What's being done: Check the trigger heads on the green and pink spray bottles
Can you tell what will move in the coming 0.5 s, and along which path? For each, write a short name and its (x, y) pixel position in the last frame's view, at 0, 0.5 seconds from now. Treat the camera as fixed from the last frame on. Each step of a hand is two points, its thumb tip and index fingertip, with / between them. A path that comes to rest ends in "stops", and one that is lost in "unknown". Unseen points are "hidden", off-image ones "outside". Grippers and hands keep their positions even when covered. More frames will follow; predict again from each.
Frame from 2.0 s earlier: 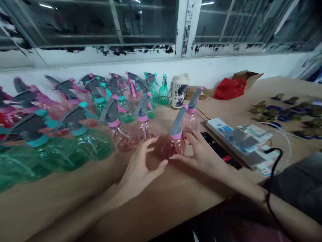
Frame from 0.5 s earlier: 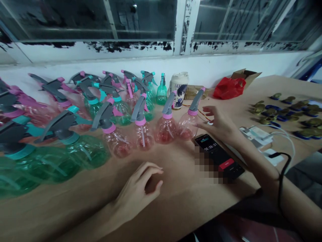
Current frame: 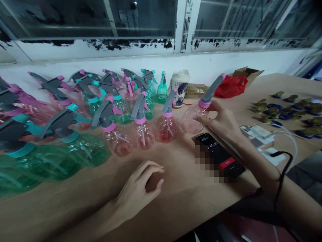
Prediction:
pink spray bottle with grey trigger head: (197, 115) (172, 157)
left hand: (158, 179)/(163, 174) (147, 176)/(151, 163)
right hand: (195, 117)/(200, 106) (167, 170)/(174, 148)

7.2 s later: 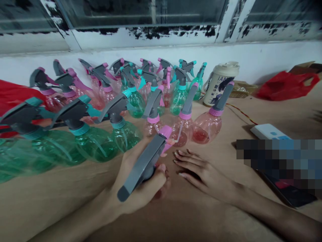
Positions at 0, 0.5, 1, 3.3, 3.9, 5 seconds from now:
pink spray bottle with grey trigger head: (153, 173) (152, 174) (152, 172) (192, 188) (255, 140) (235, 118)
left hand: (161, 165)/(164, 155) (161, 164)/(163, 160) (159, 163)/(159, 158) (214, 179)/(203, 145) (206, 183)/(200, 146) (183, 183)/(183, 161)
right hand: (183, 177)/(174, 163) (184, 177)/(174, 164) (183, 176)/(174, 163) (185, 239)/(179, 174) (247, 157)/(249, 133) (231, 129)/(235, 108)

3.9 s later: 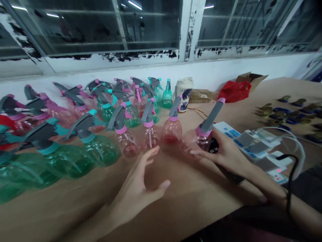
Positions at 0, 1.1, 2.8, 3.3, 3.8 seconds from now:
pink spray bottle with grey trigger head: (199, 139) (193, 122) hidden hidden hidden
left hand: (165, 180)/(158, 150) (151, 184)/(151, 165) outside outside unknown
right hand: (194, 153)/(197, 134) (190, 132)/(193, 115) (118, 223)/(105, 215) unknown

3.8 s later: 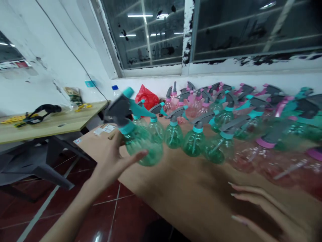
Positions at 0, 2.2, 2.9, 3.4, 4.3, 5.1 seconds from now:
green spray bottle with grey trigger head: (138, 136) hidden (270, 181) stops

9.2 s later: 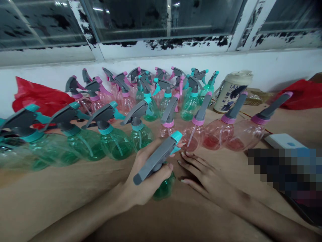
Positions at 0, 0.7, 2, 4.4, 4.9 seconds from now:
green spray bottle with grey trigger head: (162, 173) (161, 173) (158, 175) outside outside
green spray bottle with grey trigger head: (8, 153) (8, 153) (8, 153) (8, 153) (11, 162)
left hand: (169, 164)/(172, 160) (167, 161)/(169, 160) (177, 171)/(173, 142) outside (21, 158)/(5, 154)
right hand: (185, 182)/(179, 162) (185, 182)/(178, 162) (185, 182)/(180, 163) (140, 201)/(138, 194) (145, 207)/(141, 199)

